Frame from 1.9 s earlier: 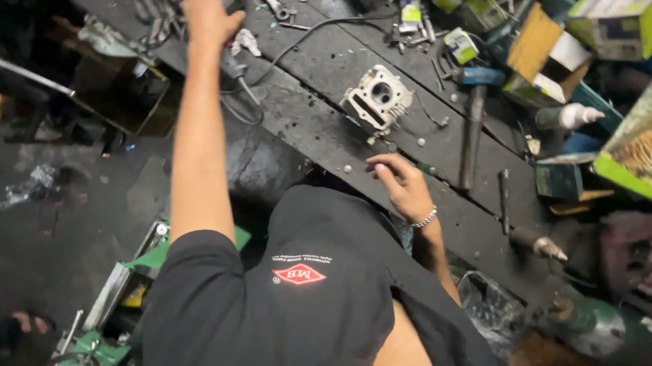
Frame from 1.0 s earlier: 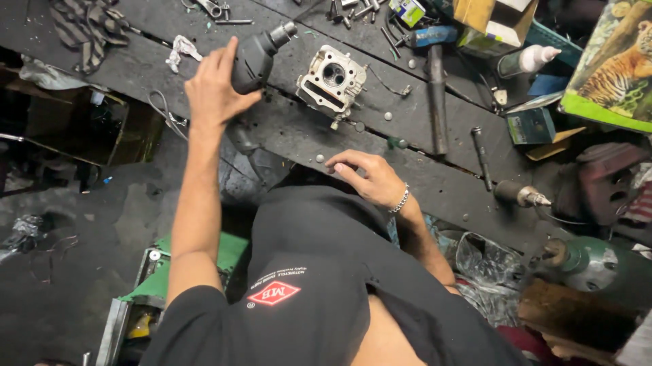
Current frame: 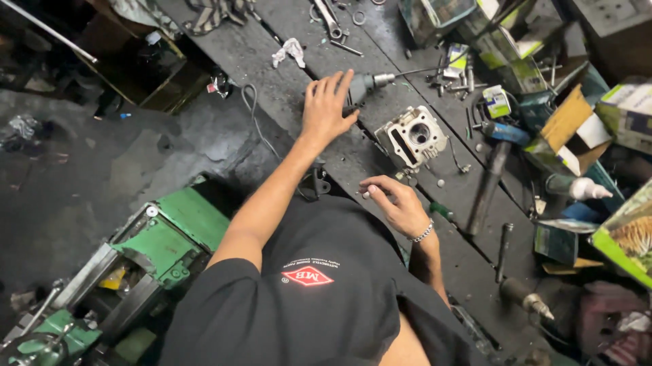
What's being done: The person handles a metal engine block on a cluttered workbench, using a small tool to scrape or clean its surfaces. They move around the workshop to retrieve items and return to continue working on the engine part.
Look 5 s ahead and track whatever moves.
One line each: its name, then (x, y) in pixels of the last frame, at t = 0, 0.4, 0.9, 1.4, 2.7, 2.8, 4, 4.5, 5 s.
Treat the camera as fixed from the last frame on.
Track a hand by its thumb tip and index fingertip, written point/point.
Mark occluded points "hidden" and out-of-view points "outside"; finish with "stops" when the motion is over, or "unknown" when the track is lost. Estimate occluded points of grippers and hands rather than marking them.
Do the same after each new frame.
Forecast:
grey corded electric drill: (351, 94) (353, 92) outside (221, 37) hidden hidden hidden hidden hidden
left hand: (356, 114)/(348, 70) (348, 120)/(351, 69) (300, 4)/outside (325, 155)/(324, 139) (2, 178)/outside outside outside outside outside
right hand: (370, 189)/(364, 185) (369, 185)/(363, 181) (388, 194)/(380, 189) (361, 208)/(353, 205) (26, 172)/(38, 175) outside outside outside outside

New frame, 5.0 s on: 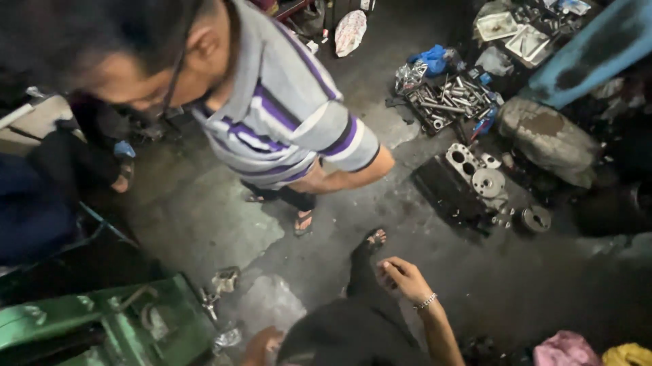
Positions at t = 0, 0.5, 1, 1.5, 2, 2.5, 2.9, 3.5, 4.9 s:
left hand: (316, 323)/(311, 320) (340, 170)/(336, 176) (366, 141)/(364, 148) (318, 7)/(315, 8) (313, 21)/(310, 31) outside outside/(292, 11) (272, 3)/(267, 24) (250, 58)/(249, 65)
right hand: (385, 261)/(379, 266) (433, 101)/(424, 103) (402, 32)/(396, 40) outside outside outside outside outside outside

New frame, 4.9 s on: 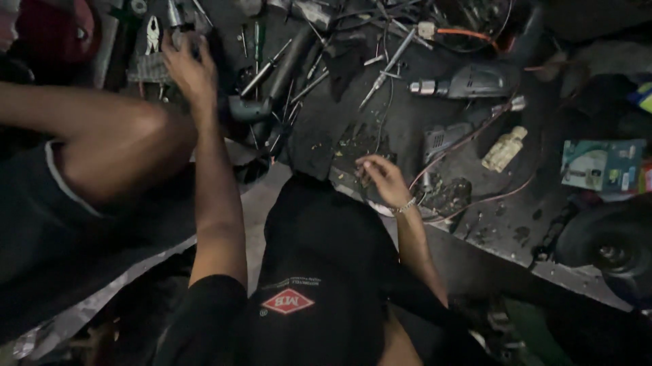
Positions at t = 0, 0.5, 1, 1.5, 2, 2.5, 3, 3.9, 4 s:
small cylindrical grinding bit: hidden outside outside outside (309, 85) (322, 165) (263, 177) (31, 44) (10, 28)
left hand: (205, 45)/(187, 31) (163, 58)/(127, 46) (160, 61)/(121, 51) (162, 75)/(127, 78) (281, 118)/(272, 99) (325, 180)/(327, 178) (276, 187)/(285, 187) (61, 58)/(73, 57) (45, 45)/(58, 45)
right hand: (366, 164)/(358, 162) (340, 99)/(344, 86) (332, 51)/(330, 32) outside (310, 98)/(308, 84) (327, 159)/(319, 144) (303, 153)/(304, 149) (62, 28)/(70, 36) (36, 22)/(44, 30)

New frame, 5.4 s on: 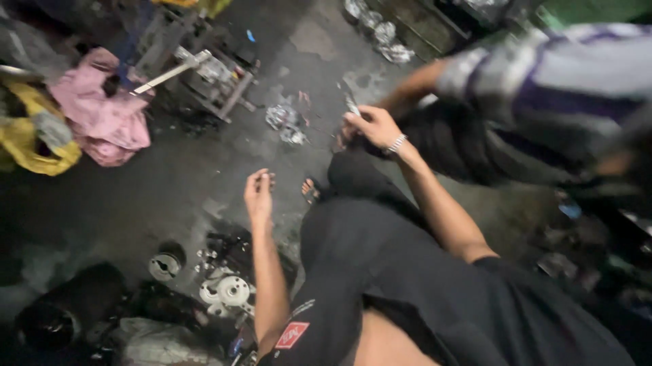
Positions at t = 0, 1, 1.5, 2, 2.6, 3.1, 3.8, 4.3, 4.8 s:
small cylindrical grinding bit: (351, 105) outside outside outside outside outside outside outside outside
left hand: (266, 175)/(266, 170) outside outside outside outside outside outside outside outside
right hand: (348, 118)/(349, 124) outside outside outside outside outside outside outside outside

